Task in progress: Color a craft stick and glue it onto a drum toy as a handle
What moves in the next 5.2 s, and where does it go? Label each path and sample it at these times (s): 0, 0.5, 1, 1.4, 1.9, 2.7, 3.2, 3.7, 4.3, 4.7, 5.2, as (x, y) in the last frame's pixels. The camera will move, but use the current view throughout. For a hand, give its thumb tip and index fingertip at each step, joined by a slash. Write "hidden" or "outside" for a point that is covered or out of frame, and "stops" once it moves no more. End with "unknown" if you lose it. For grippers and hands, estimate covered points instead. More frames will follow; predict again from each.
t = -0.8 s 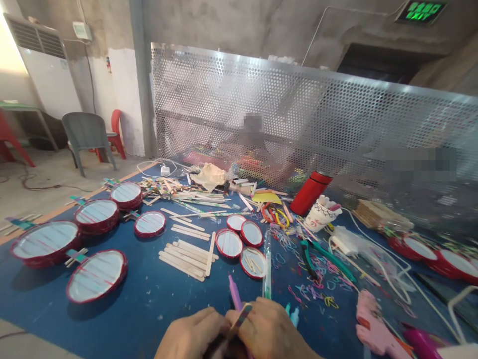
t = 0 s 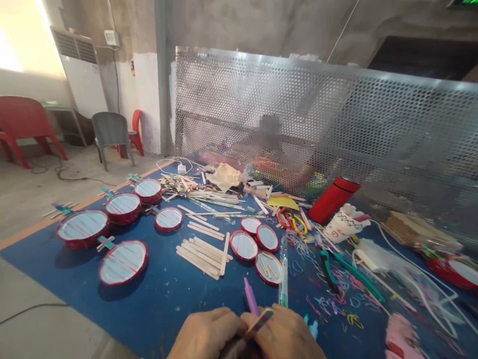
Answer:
wooden craft stick with colored bands: (256, 327) (257, 329) (257, 328) (255, 326) (255, 327) (256, 328) (256, 328) (257, 327) (257, 327) (254, 318) (252, 317)
purple marker: (252, 305) (253, 306) (253, 306) (253, 304) (253, 304) (253, 305) (252, 305) (253, 305) (253, 306) (252, 304) (256, 318)
right hand: (254, 337)/(246, 328) (253, 336)/(245, 330) (254, 335)/(248, 330) (252, 338)/(249, 332) (253, 336)/(248, 331) (252, 336)/(248, 332) (254, 337)/(246, 329) (253, 337)/(246, 331) (253, 336)/(248, 333) (253, 342)/(250, 333) (250, 350)/(249, 332)

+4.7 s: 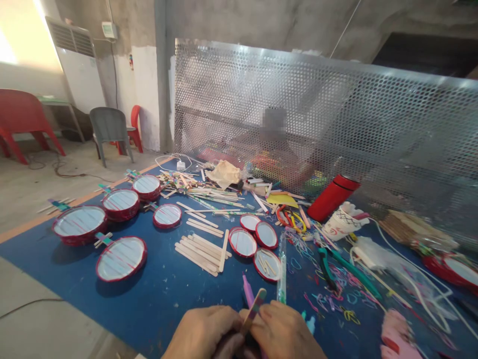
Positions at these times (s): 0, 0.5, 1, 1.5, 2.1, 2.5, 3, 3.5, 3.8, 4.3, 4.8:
wooden craft stick with colored bands: (252, 314) (250, 313) (241, 298) (241, 298) (242, 303) (244, 299) stops
purple marker: (250, 300) (254, 314) (266, 327) (309, 347) outside outside outside outside outside outside outside
left hand: (236, 333)/(242, 346) (238, 328)/(240, 348) (236, 317)/(233, 337) (240, 318)/(238, 337) (240, 321)/(240, 338) stops
right hand: (251, 338)/(248, 329) (248, 346)/(247, 328) (248, 338)/(248, 323) (289, 354)/(276, 306) outside outside/(266, 355) outside/(263, 345) (276, 356)/(270, 344) outside/(264, 346) outside/(263, 346) outside/(269, 350)

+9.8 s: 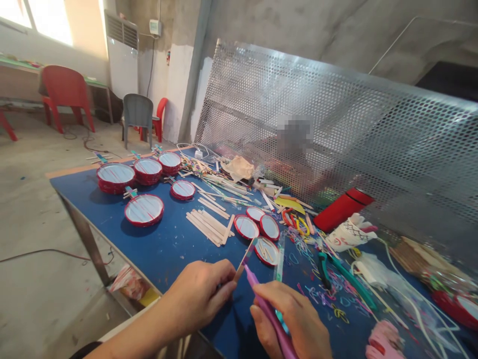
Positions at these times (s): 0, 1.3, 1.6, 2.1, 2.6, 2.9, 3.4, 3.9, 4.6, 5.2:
purple marker: (269, 314) (273, 312) (270, 310) (267, 307) (268, 306) (267, 307) (269, 306) (283, 296) (270, 294) (271, 293)
right hand: (260, 303)/(256, 289) (262, 302)/(260, 288) (262, 299)/(259, 285) (259, 300)/(255, 285) (261, 302)/(258, 286) (259, 303)/(256, 289) (261, 299)/(259, 284) (266, 305)/(259, 286) (251, 292)/(247, 288) (254, 304)/(250, 271)

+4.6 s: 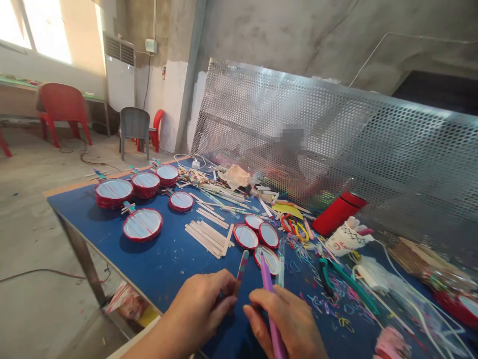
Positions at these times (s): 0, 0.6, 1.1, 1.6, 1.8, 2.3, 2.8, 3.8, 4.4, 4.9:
purple marker: (272, 307) (273, 307) (264, 313) (260, 312) (263, 315) (265, 330) (269, 339) (277, 343) (273, 338) (274, 340)
right hand: (253, 305)/(250, 302) (257, 319)/(251, 284) (265, 330)/(253, 310) (259, 326)/(251, 304) (262, 327)/(250, 305) (256, 332)/(247, 313) (255, 334)/(247, 314) (260, 329)/(253, 312) (258, 323)/(252, 311) (262, 327)/(254, 313)

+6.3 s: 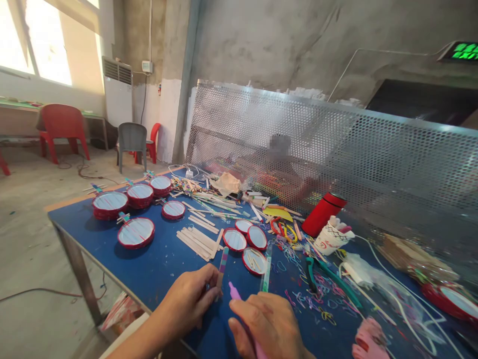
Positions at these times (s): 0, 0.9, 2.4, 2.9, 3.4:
purple marker: (247, 324) (248, 323) (246, 321) (240, 316) (240, 318)

